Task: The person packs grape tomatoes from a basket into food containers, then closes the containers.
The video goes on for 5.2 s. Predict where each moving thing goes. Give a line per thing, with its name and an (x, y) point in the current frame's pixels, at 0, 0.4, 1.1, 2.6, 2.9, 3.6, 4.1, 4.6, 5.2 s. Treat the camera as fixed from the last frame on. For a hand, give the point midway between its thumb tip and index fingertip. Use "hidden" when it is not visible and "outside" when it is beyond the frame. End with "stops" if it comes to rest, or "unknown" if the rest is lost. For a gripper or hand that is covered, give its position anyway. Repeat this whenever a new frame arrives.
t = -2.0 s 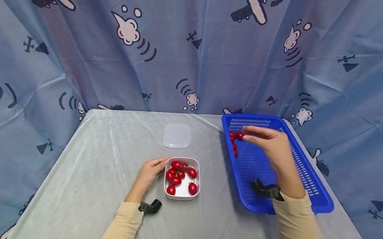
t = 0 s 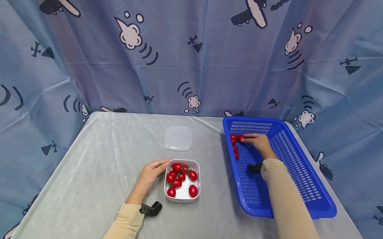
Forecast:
red grape tomato: (241, 139) (240, 138) (242, 120) (203, 155) (200, 160) (184, 176) (181, 179) (177, 184) (173, 187)
right hand: (250, 137) (248, 137) (251, 119) (212, 153) (208, 160) (191, 175) (187, 180) (184, 184) (180, 186)

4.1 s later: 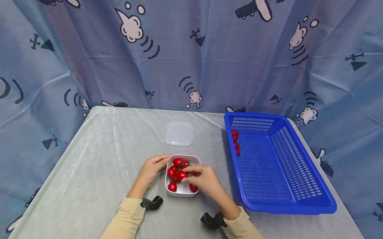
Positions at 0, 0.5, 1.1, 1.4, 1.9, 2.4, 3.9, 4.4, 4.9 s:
red grape tomato: (182, 175) (178, 180) (174, 182) (172, 183) (184, 189) stops
right hand: (189, 176) (186, 179) (181, 182) (180, 182) (186, 177) (209, 160) (248, 119) (249, 121) (245, 125)

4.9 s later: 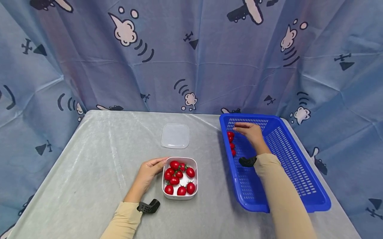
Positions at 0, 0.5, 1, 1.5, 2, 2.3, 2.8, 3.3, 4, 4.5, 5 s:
red grape tomato: (230, 135) (230, 135) (229, 134) (230, 130) (232, 125) (230, 127) (215, 136) (205, 147) (198, 161) (191, 167) (183, 171)
right hand: (240, 126) (238, 130) (235, 133) (238, 127) (239, 122) (237, 124) (223, 133) (212, 145) (204, 159) (197, 165) (189, 169)

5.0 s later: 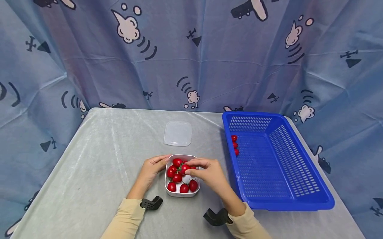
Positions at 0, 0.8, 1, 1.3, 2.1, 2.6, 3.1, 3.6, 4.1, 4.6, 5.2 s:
red grape tomato: (186, 169) (179, 178) (178, 179) (178, 181) stops
red grape tomato: (234, 138) (234, 138) (234, 138) (234, 138) (234, 138) (234, 138) (234, 138) (234, 138) (234, 138) (234, 136) (232, 120)
right hand: (192, 167) (185, 177) (184, 178) (184, 179) (227, 142) (243, 126) (246, 125) (243, 130) (240, 133) (238, 134) (237, 117)

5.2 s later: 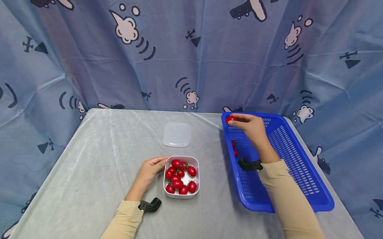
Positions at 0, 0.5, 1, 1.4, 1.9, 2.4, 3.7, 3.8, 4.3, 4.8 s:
red grape tomato: (231, 121) (216, 125) (197, 138) (193, 145) (187, 156) (183, 165) (178, 172) (179, 174) (185, 179) (185, 179)
right hand: (236, 118) (222, 122) (203, 135) (198, 142) (193, 154) (189, 163) (184, 171) (184, 171) (201, 156) (223, 136)

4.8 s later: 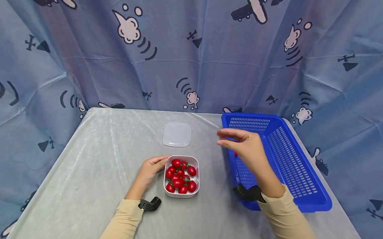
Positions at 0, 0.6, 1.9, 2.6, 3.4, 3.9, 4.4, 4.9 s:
red grape tomato: (234, 144) (234, 144) (234, 144) (234, 143) (238, 131) (227, 135) (205, 149) (190, 159)
right hand: (224, 136) (244, 125) (241, 136) (237, 141) (244, 129) (232, 133) (211, 147) (196, 156)

